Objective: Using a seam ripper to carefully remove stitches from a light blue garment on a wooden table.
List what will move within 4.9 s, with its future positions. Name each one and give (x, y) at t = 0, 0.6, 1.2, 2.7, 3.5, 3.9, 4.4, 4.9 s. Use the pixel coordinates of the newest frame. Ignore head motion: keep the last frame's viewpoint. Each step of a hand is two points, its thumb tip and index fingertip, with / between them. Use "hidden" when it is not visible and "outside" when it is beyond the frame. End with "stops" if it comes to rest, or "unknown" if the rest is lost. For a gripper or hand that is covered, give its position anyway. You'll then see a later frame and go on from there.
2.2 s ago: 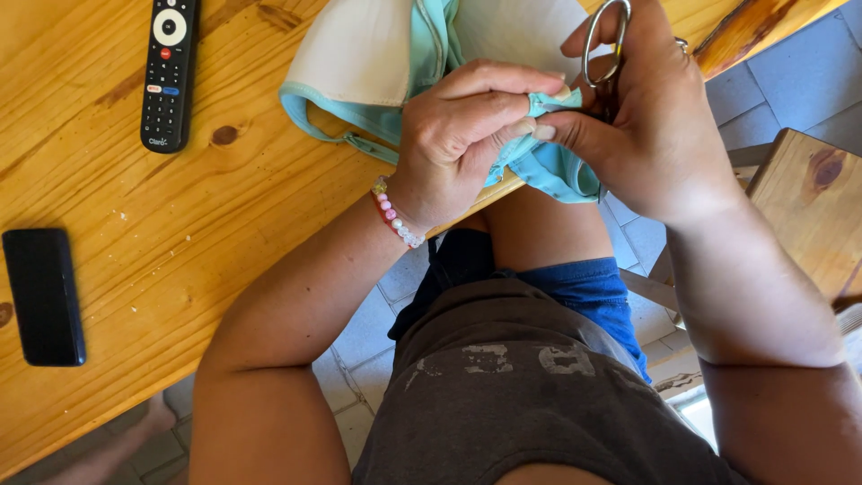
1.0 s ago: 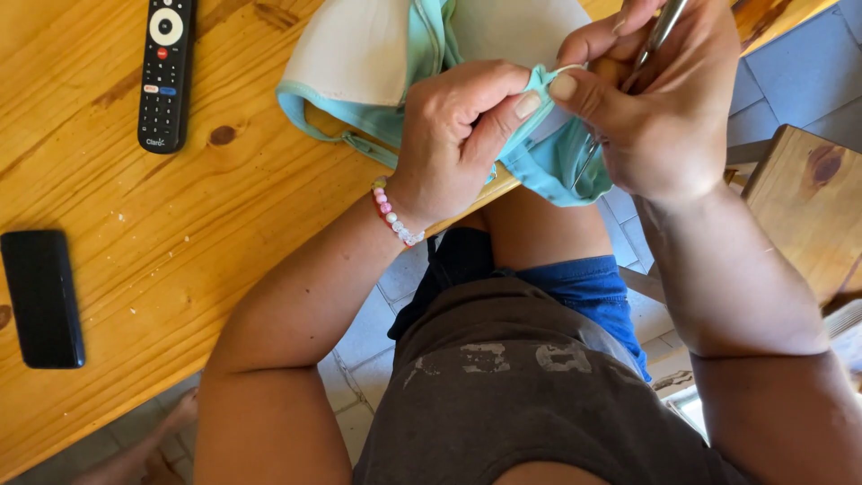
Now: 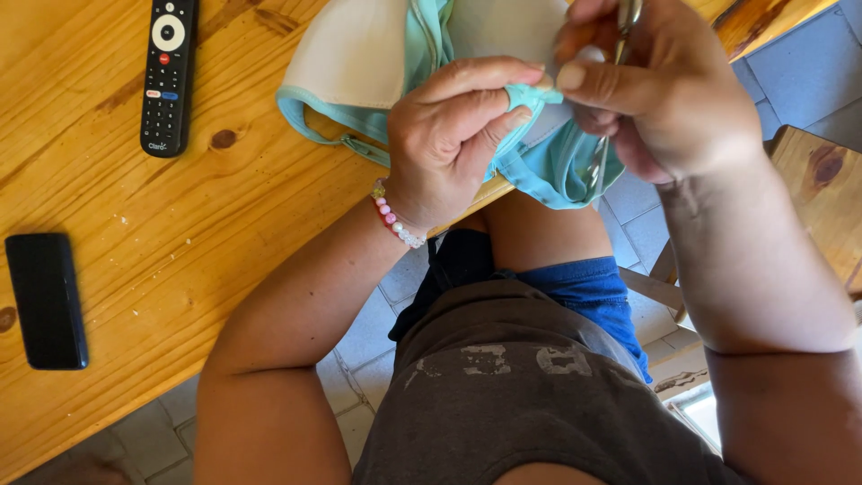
metal scissors: (614, 81) (623, 104) (622, 101) (614, 78) (592, 106) (591, 90) (598, 76) (599, 86)
left hand: (526, 105)/(525, 107) (525, 105)/(539, 92) (522, 105)/(533, 98) (505, 92)/(521, 86) (516, 97)/(518, 101) (519, 87)/(504, 116) (511, 102)/(526, 119) (523, 112)/(521, 133)
right hand: (561, 78)/(574, 24) (529, 101)/(611, 66) (527, 99)/(615, 65) (561, 115)/(580, 41) (543, 78)/(552, 87) (563, 84)/(567, 88) (525, 85)/(541, 77) (533, 82)/(541, 57)

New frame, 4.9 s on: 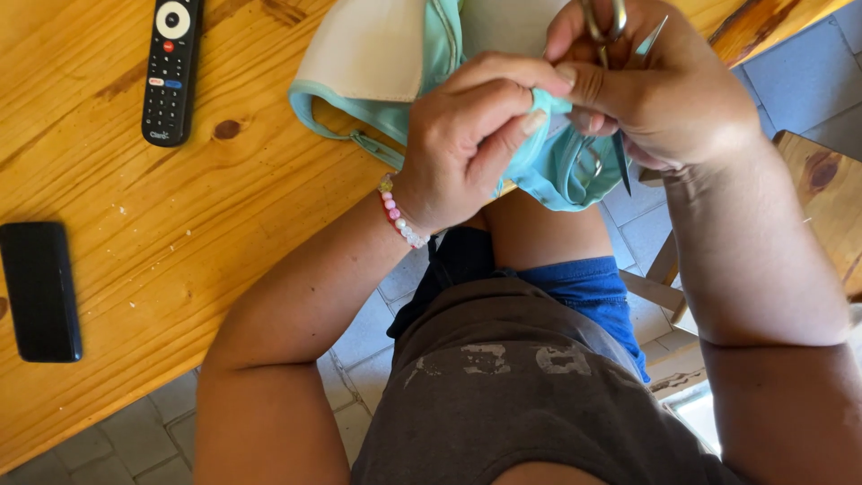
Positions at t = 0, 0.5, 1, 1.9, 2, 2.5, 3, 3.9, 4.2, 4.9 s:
light blue and white bra: (434, 65) (423, 56) (425, 59) (431, 64) (430, 66) (437, 66) (422, 57) (425, 57) (426, 61) (421, 51)
metal scissors: (610, 84) (638, 95) (627, 92) (597, 126) (593, 131) (587, 146) (676, 74) (621, 50) (598, 49) (628, 82)
left hand: (537, 106)/(533, 129) (522, 78)/(530, 82) (522, 84)/(537, 83) (533, 98)/(544, 100) (534, 99)/(549, 96) (546, 110)/(562, 108) (525, 78)/(531, 87) (537, 88)/(520, 100) (537, 93)/(523, 118) (523, 74)/(522, 86)
right hand: (544, 78)/(552, 53) (616, 124)/(600, 57) (552, 99)/(615, 69) (550, 112)/(552, 94) (552, 114)/(554, 106) (560, 117)/(553, 114) (586, 67)/(635, 52) (553, 69)/(563, 68) (548, 76)/(558, 72) (575, 99)/(600, 42)

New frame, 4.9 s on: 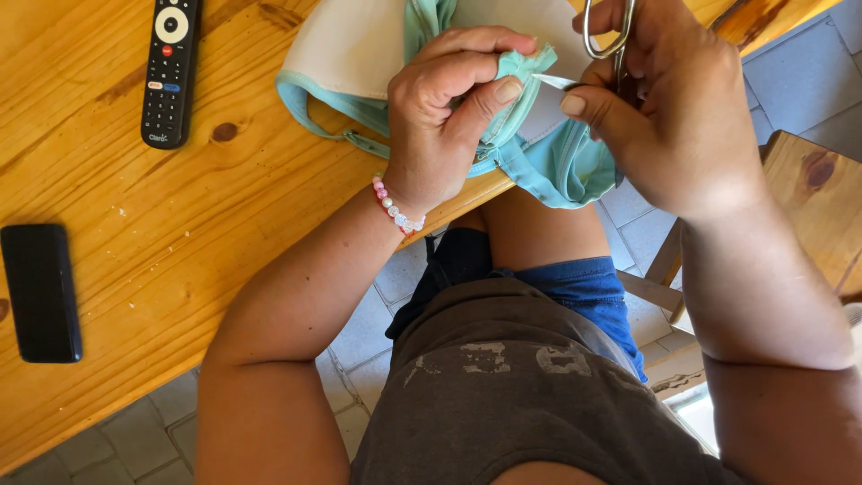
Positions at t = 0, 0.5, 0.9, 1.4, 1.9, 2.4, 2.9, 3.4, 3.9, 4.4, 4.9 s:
light blue and white bra: (415, 51) (415, 53) (416, 54) (421, 58) (416, 56) (420, 62) (415, 63) (420, 69) (411, 60) stops
metal scissors: (620, 81) (612, 80) (603, 83) (589, 103) (676, 64) (601, 73) (619, 70) (607, 75) (630, 90) (620, 87) (618, 88)
left hand: (515, 73)/(515, 85) (519, 78)/(515, 95) (522, 80)/(517, 96) (528, 86)/(519, 106) (523, 79)/(521, 93) (538, 86)/(523, 98) (542, 90)/(488, 115) (537, 105)/(550, 115) (524, 80)/(528, 78) stops
right hand: (568, 98)/(591, 42) (545, 94)/(587, 39) (542, 98)/(571, 52) (535, 103)/(538, 85) (603, 40)/(635, 49) (548, 72)/(557, 77) (540, 64)/(561, 70) (549, 77)/(584, 71) (626, 123)/(584, 48) (554, 94)/(614, 77) (564, 98)/(615, 82)

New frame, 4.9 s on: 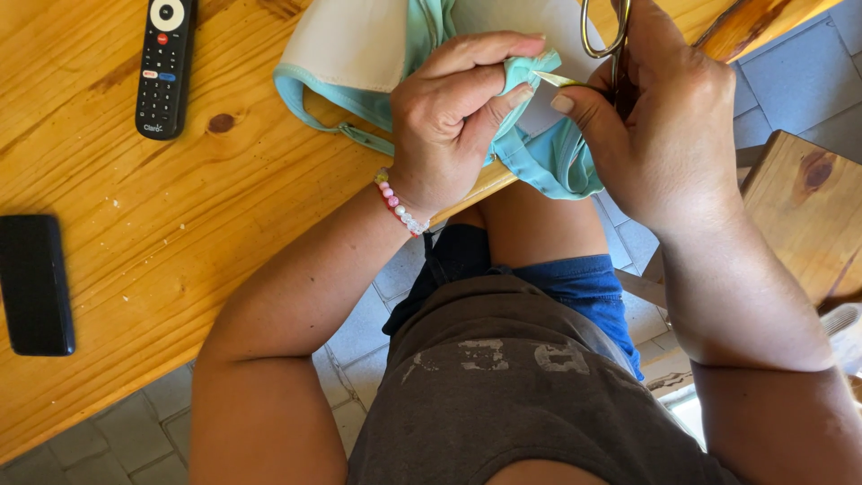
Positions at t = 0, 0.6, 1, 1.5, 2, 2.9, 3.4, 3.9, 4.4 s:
metal scissors: (621, 84) (583, 107) (646, 63) (605, 65) (610, 66) (607, 71) stops
left hand: (525, 78)/(534, 74) (535, 91)/(542, 100) (512, 67)/(524, 71) (530, 73)/(502, 98) (526, 85)/(512, 111) (517, 65)/(514, 84) (521, 71)/(523, 74) (521, 72)/(523, 74) (520, 71)/(519, 80)
right hand: (566, 94)/(618, 78) (545, 109)/(529, 99) (553, 73)/(602, 7) (538, 55)/(551, 71) (544, 54)/(560, 73) (559, 80)/(580, 16) (537, 73)/outside (537, 67)/(577, 34) (539, 61)/(588, 50)

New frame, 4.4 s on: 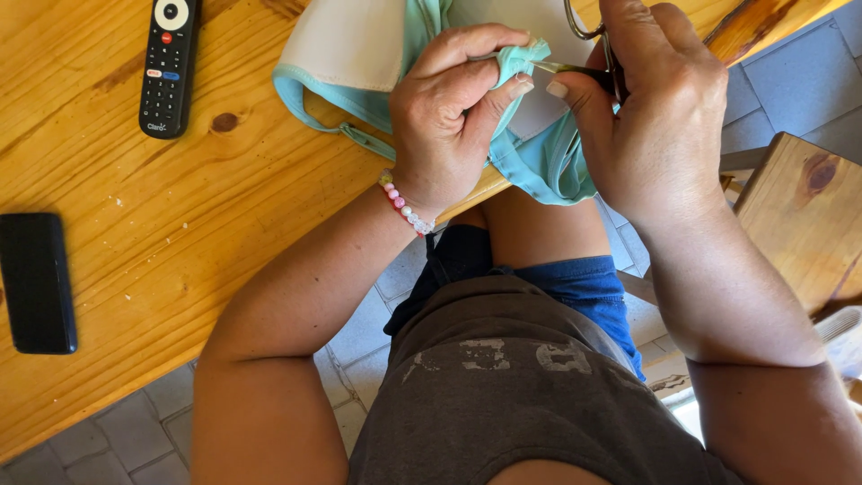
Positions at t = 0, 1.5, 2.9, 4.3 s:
metal scissors: (612, 75) (633, 56) (608, 81) (602, 81)
left hand: (525, 69)/(524, 78) (526, 63)/(525, 63) (522, 71)/(526, 82) (526, 76)/(524, 99)
right hand: (545, 59)/(594, 48) (530, 63)/(569, 45) (553, 94)/(590, 26) (547, 93)/(574, 33)

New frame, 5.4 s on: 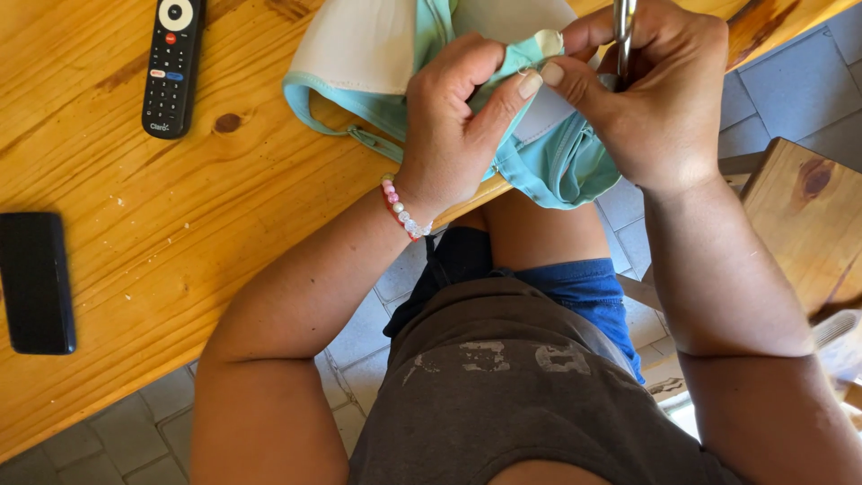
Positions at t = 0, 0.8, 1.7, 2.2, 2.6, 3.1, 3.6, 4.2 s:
metal scissors: (624, 70) (637, 51) (604, 68) (614, 83) stops
left hand: (534, 72)/(504, 99) (540, 79)/(501, 108) (540, 102)/(512, 125) (525, 69)/(533, 63) (525, 73)/(532, 69) (527, 72)/(529, 69) (526, 69)/(528, 69) (525, 70)/(525, 79)
right hand: (536, 59)/(560, 49) (566, 45)/(586, 41) (548, 72)/(557, 84) (545, 80)/(601, 42) (540, 78)/(601, 25) (535, 69)/(599, 29) stops

